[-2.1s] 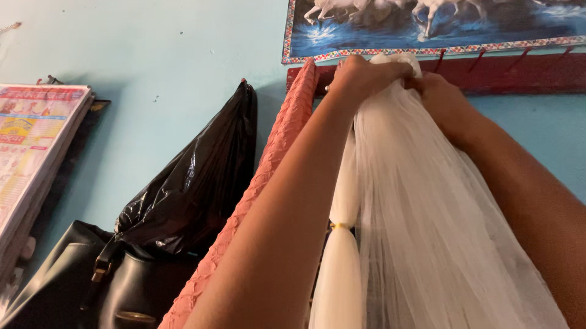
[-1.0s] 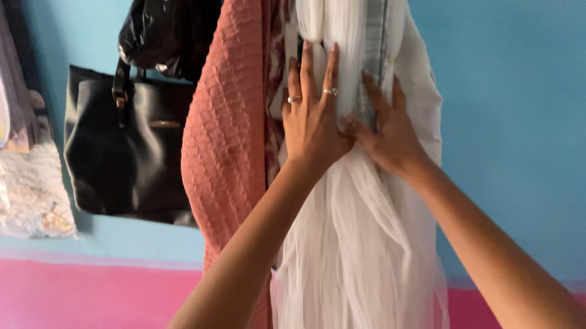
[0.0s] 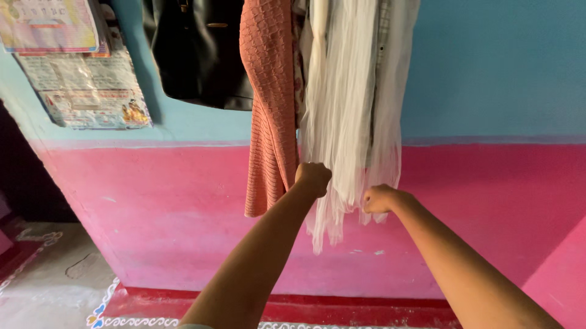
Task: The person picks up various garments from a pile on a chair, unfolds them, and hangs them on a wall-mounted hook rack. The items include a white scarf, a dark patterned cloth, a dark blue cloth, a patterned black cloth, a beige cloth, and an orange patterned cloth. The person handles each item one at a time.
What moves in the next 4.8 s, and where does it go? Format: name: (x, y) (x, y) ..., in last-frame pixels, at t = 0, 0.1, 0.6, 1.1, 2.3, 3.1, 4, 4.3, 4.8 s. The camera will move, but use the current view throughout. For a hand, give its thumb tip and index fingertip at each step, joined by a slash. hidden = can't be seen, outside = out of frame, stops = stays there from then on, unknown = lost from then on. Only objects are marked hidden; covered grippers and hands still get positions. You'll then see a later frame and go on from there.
left hand: (318, 188)/(320, 183) (321, 190)/(321, 185) (422, 278)/(418, 272) outside unknown
right hand: (366, 212)/(366, 202) (370, 217)/(371, 200) (488, 327)/(498, 286) unknown

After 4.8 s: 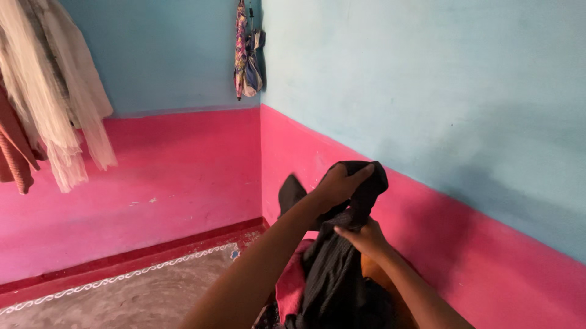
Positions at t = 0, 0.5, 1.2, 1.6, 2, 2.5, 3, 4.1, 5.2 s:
dark patterned shirt: (334, 247) (368, 240) (395, 120) (256, 120) (168, 115) (168, 117) (219, 143) (242, 130) (185, 153)
left hand: (370, 173)/(367, 182) (362, 241)/(338, 234) (321, 149)/(332, 154) (259, 146)/(255, 136) (207, 98)/(204, 102) (199, 137)/(220, 147) (231, 87)/(257, 102) (291, 80)/(292, 98) (247, 42)/(242, 48)
right hand: (338, 229)/(344, 214) (387, 159)/(372, 150) outside outside outside outside (285, 41)/(292, 62) (340, 45)/(331, 57) (253, 51)/(251, 68)

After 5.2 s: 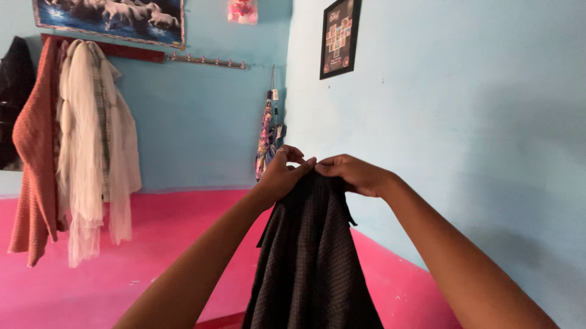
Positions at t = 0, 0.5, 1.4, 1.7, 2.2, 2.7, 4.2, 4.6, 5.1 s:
dark patterned shirt: (309, 256) (276, 192) (160, 147) (170, 145) (185, 152) (182, 135) (154, 115) (150, 115) (156, 114)
left hand: (310, 159)/(302, 161) (236, 92)/(245, 110) (144, 86)/(145, 96) (149, 97)/(150, 102) (164, 136)/(163, 133) (167, 126)/(167, 124) (132, 78)/(134, 75) (129, 74)/(127, 71) (126, 69)/(125, 63)
right hand: (316, 166)/(309, 176) (284, 67)/(274, 76) (166, 96)/(174, 100) (172, 87)/(176, 107) (183, 128)/(189, 129) (177, 113)/(180, 111) (150, 77)/(146, 75) (143, 81)/(143, 79) (141, 69)/(142, 67)

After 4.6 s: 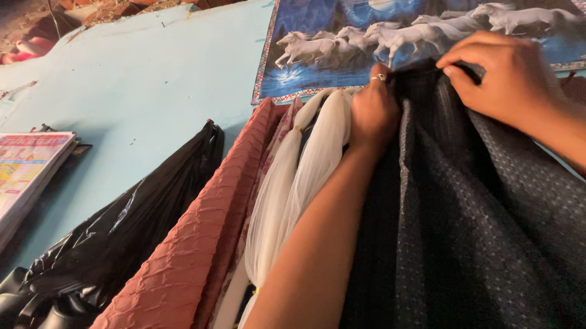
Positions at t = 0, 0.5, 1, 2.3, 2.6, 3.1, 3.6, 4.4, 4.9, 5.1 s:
dark patterned shirt: (458, 215) (458, 225) (436, 216) (455, 258) (445, 261) (510, 301) (525, 287) outside outside outside
left hand: (391, 81)/(387, 76) (380, 91)/(380, 70) (376, 97)/(376, 97) (391, 110)/(390, 111) (386, 107)/(386, 109) (442, 173)/(418, 187) (423, 243)/(419, 231) outside/(429, 294) outside outside
right hand: (447, 70)/(446, 66) (415, 90)/(415, 88) (416, 111)/(408, 100) (418, 101)/(407, 99) (412, 112)/(407, 104) (411, 135)/(409, 138) (466, 214)/(451, 162) (480, 248)/(485, 164) outside/(516, 245) outside/(542, 261)

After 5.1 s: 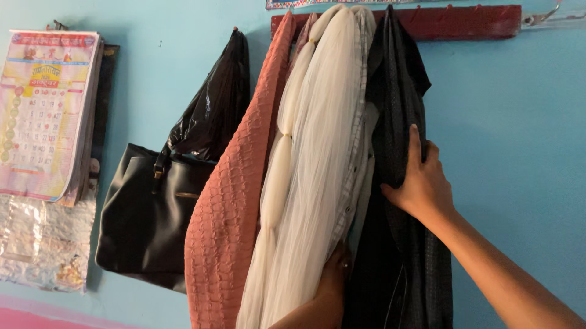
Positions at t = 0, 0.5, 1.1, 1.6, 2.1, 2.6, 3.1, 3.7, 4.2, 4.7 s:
dark patterned shirt: (403, 201) (428, 211) (408, 198) (418, 210) (404, 229) (426, 245) (431, 198) stops
left hand: (341, 291)/(349, 263) outside/(351, 297) (386, 282)/(370, 245) (358, 270)/(356, 265) (354, 327)/(352, 321) (396, 276)/(401, 246) (376, 328)/(341, 243) outside/(312, 319) unknown
right hand: (380, 192)/(415, 125) (410, 224)/(419, 163) (394, 239)/(427, 214) (454, 248)/(451, 240) (387, 271)/(414, 251) (424, 261)/(447, 235) outside/(396, 269) outside unknown

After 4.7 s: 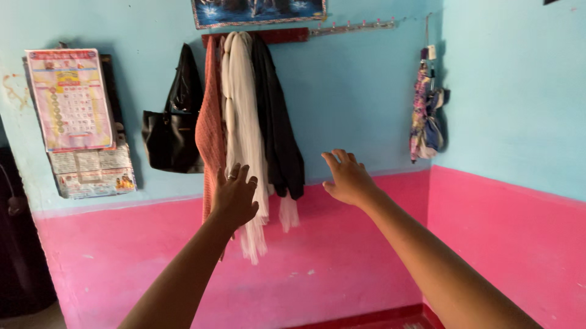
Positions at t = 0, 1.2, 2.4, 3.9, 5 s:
left hand: (254, 204)/(253, 178) outside outside outside unknown
right hand: (327, 186)/(327, 154) outside outside unknown

